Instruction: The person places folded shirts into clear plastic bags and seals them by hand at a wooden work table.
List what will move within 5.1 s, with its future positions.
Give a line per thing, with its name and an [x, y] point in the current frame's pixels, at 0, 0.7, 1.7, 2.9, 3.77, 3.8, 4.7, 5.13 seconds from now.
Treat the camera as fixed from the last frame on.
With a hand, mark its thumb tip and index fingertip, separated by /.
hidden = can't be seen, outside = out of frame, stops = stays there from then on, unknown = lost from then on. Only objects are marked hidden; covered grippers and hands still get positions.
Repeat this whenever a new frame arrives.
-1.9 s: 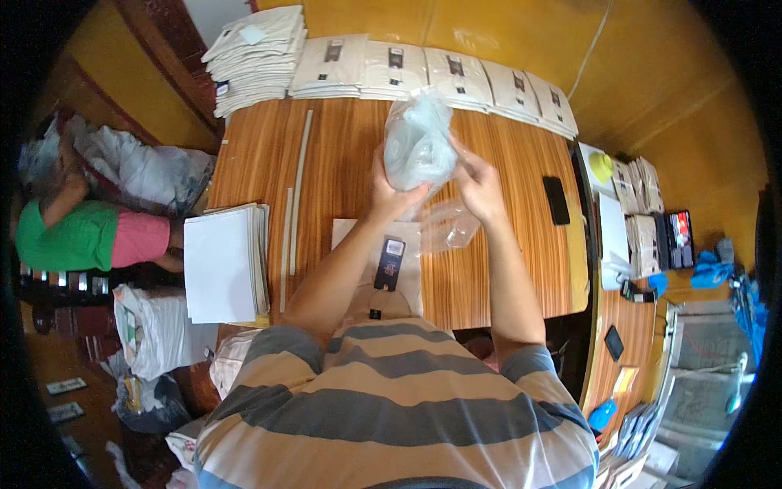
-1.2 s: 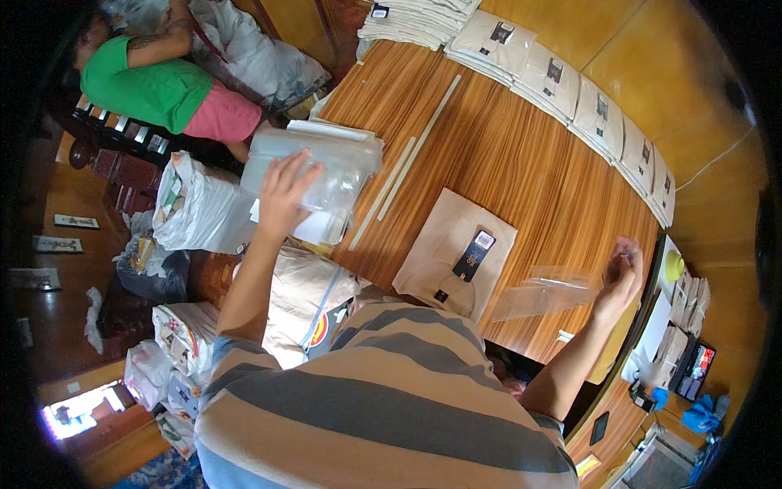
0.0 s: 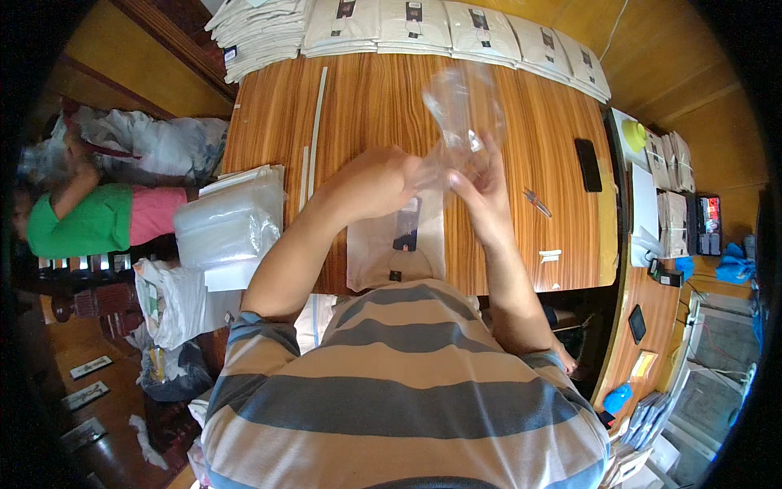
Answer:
clear plastic bag: [462, 122] [441, 156] [459, 125] [401, 99] [393, 142] [394, 142] [397, 146] [395, 153]
left hand: [418, 186]/[431, 169] [385, 116]/[334, 33] [437, 200]/[428, 186] [440, 171]/[441, 147] [356, 152]/[355, 155] [355, 153]/[353, 156] [347, 177]/[346, 184] [352, 200]/[343, 202]
right hand: [444, 175]/[479, 134] [489, 155]/[492, 159] [525, 140]/[517, 136] [466, 117]/[458, 112] [428, 160]/[435, 159] [427, 159]/[436, 157] [434, 185]/[439, 177] [440, 203]/[443, 200]

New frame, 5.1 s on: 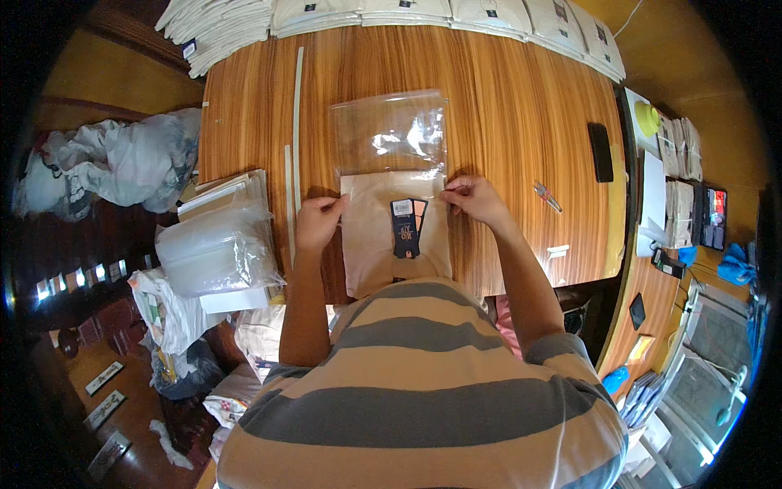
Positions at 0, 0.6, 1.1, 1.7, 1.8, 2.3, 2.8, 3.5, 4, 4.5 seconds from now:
clear plastic bag: [391, 141] [382, 132] [382, 135] [378, 151] [377, 152] [376, 157] [388, 170] stops
left hand: [346, 197]/[336, 198] [368, 188]/[364, 183] [373, 213]/[368, 201] [365, 208]/[364, 201] [366, 208]/[363, 201] [370, 211]/[366, 202] [347, 228]/[351, 220] [406, 225]/[404, 219] [408, 231]/[409, 223] [401, 244]/[403, 230]
right hand: [442, 195]/[446, 191] [402, 225]/[405, 210] [440, 187]/[446, 182] [411, 254]/[411, 228] [417, 237]/[424, 211] [431, 211]/[429, 196] [461, 225]/[454, 212] [417, 242]/[424, 245] [420, 249]/[436, 230] [419, 255]/[434, 236]

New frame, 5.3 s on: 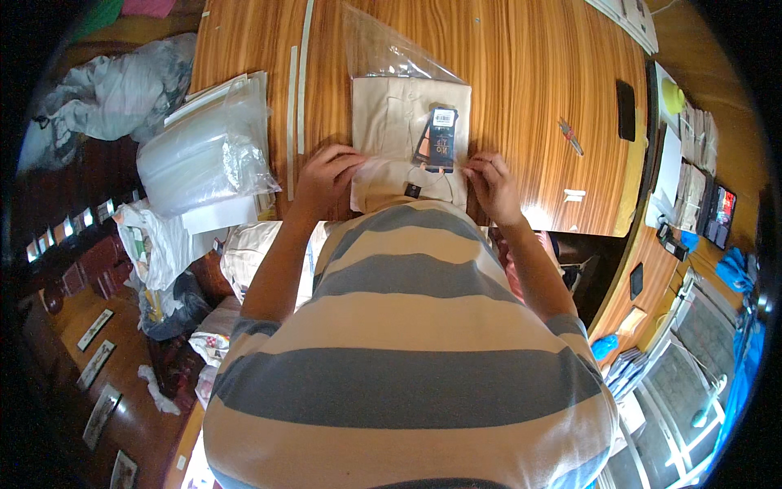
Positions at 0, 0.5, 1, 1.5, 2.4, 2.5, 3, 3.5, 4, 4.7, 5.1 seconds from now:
clear plastic bag: [406, 98] [397, 137] [401, 120] [399, 119] [421, 150] [420, 149] [420, 148] [431, 151] [493, 179] [444, 84] [442, 84]
folded cream shirt with tags: [409, 141] [401, 143] [403, 120] [394, 118] [419, 148] [419, 146] [420, 146] [431, 148] [506, 195] [454, 80] [453, 81]
left hand: [357, 168]/[360, 160] [357, 223]/[353, 211] [445, 209]/[456, 201] [399, 223]/[410, 160] [408, 217]/[400, 215] [409, 218]/[399, 216] [413, 220]/[414, 212] [417, 228]/[427, 218] [416, 105]/[439, 61] [461, 150]/[480, 121] [489, 158]/[504, 136]
right hand: [468, 172]/[471, 165] [459, 217]/[458, 217] [430, 152]/[435, 170] [428, 149]/[428, 161] [471, 212]/[466, 220] [478, 197]/[474, 209] [485, 178]/[480, 188] [498, 214]/[489, 217] [538, 185]/[536, 171] [484, 166]/[488, 144] [508, 161]/[509, 153]

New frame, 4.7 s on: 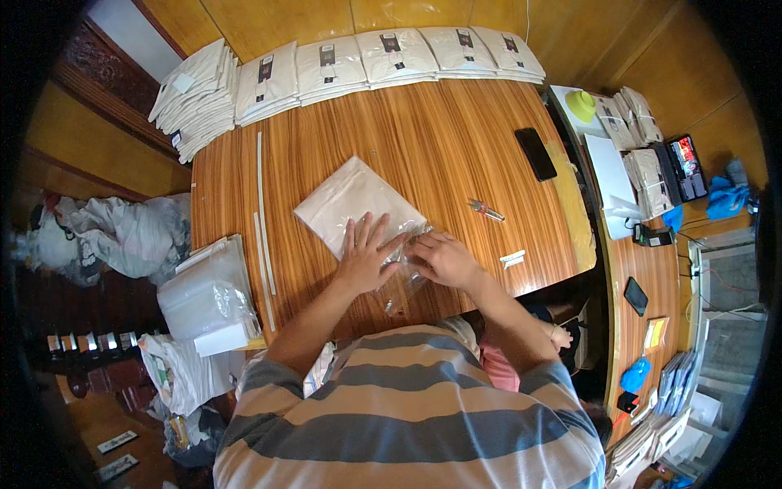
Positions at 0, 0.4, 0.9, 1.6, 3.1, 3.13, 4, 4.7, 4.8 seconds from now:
clear plastic bag: [363, 216] [365, 217] [368, 217] [369, 215] [379, 222] [379, 223] [385, 228] [382, 249] [382, 243]
folded cream shirt with tags: [360, 213] [363, 213] [366, 213] [367, 213] [378, 219] [378, 219] [382, 220] [381, 244] [382, 243]
left hand: [397, 264]/[402, 235] [423, 262]/[431, 239] [423, 265]/[441, 243] [416, 264]/[434, 239] [424, 270]/[442, 251] [424, 270]/[442, 252] [422, 277]/[443, 255] [366, 326]/[370, 313] [356, 295]/[357, 285]
right hand: [416, 271]/[413, 251] [442, 258]/[441, 251] [455, 285]/[452, 276] [430, 277]/[426, 269] [400, 313]/[401, 294] [399, 312]/[401, 293] [420, 330]/[407, 309] [449, 301]/[446, 290] [448, 269]/[447, 263]

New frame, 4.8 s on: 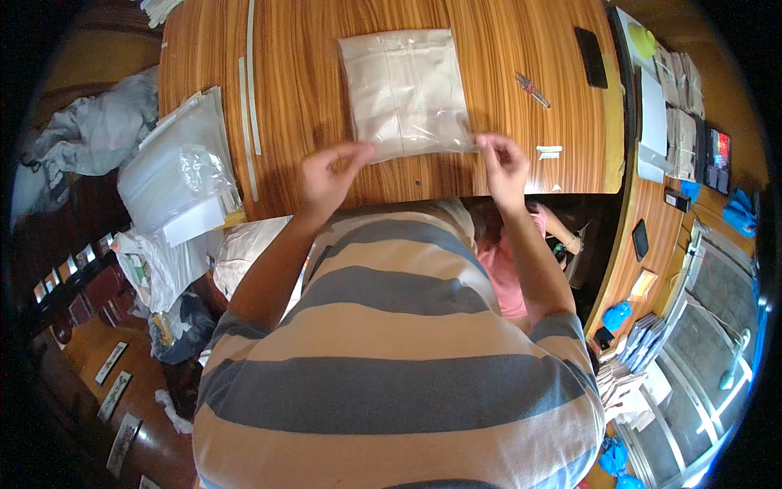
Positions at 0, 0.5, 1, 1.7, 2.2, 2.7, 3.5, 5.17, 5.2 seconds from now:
clear plastic bag: [406, 95] [399, 79] [396, 79] [395, 71] [409, 116] [418, 127] [421, 116] outside outside
folded cream shirt with tags: [406, 95] [399, 79] [396, 79] [395, 71] [409, 116] [418, 127] [421, 116] outside outside
left hand: [366, 155]/[368, 142] [346, 89]/[349, 95] [348, 85]/[336, 90] [405, 114]/[405, 78] [396, 113]/[396, 70] [426, 125]/[419, 88] [430, 120]/[421, 78] [298, 1]/[283, 2] outside
right hand: [480, 142]/[479, 134] [459, 80]/[459, 94] [454, 74]/[452, 92] [414, 80]/[421, 47] [434, 100]/[450, 71] [413, 115]/[432, 82] [420, 103]/[433, 76] outside outside

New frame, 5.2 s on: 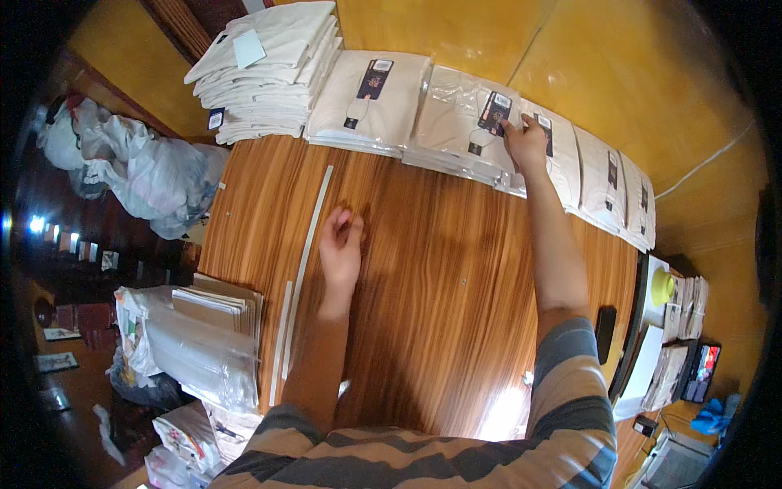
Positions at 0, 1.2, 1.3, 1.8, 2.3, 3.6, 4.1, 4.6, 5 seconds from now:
clear plastic bag: [464, 120] hidden hidden [543, 251] [543, 251] [543, 251] [543, 251] [543, 251] hidden
folded cream shirt with tags: [464, 120] hidden hidden [543, 251] [543, 251] [543, 251] [543, 251] [543, 251] hidden
folded cream shirt with tags: [260, 40] [250, 43] [258, 41] [305, 47] [392, 323] [392, 395] [391, 396] [390, 402] [394, 391]
left hand: [355, 219]/[342, 209] [341, 69]/[367, 74] [338, 57]/[366, 55] [299, 60]/[320, 27] [324, 315]/[359, 292] [354, 382]/[354, 365] [352, 379]/[354, 364] [352, 379]/[354, 364] [363, 420]/[366, 412]
right hand: [503, 124]/[521, 119] [300, 31]/[317, 36] [309, 31]/[325, 36] [364, 33]/[386, 36] [456, 340]/[465, 328] [428, 387]/[433, 371] [421, 400]/[424, 389] [435, 401]/[443, 393] [453, 353]/[473, 338]

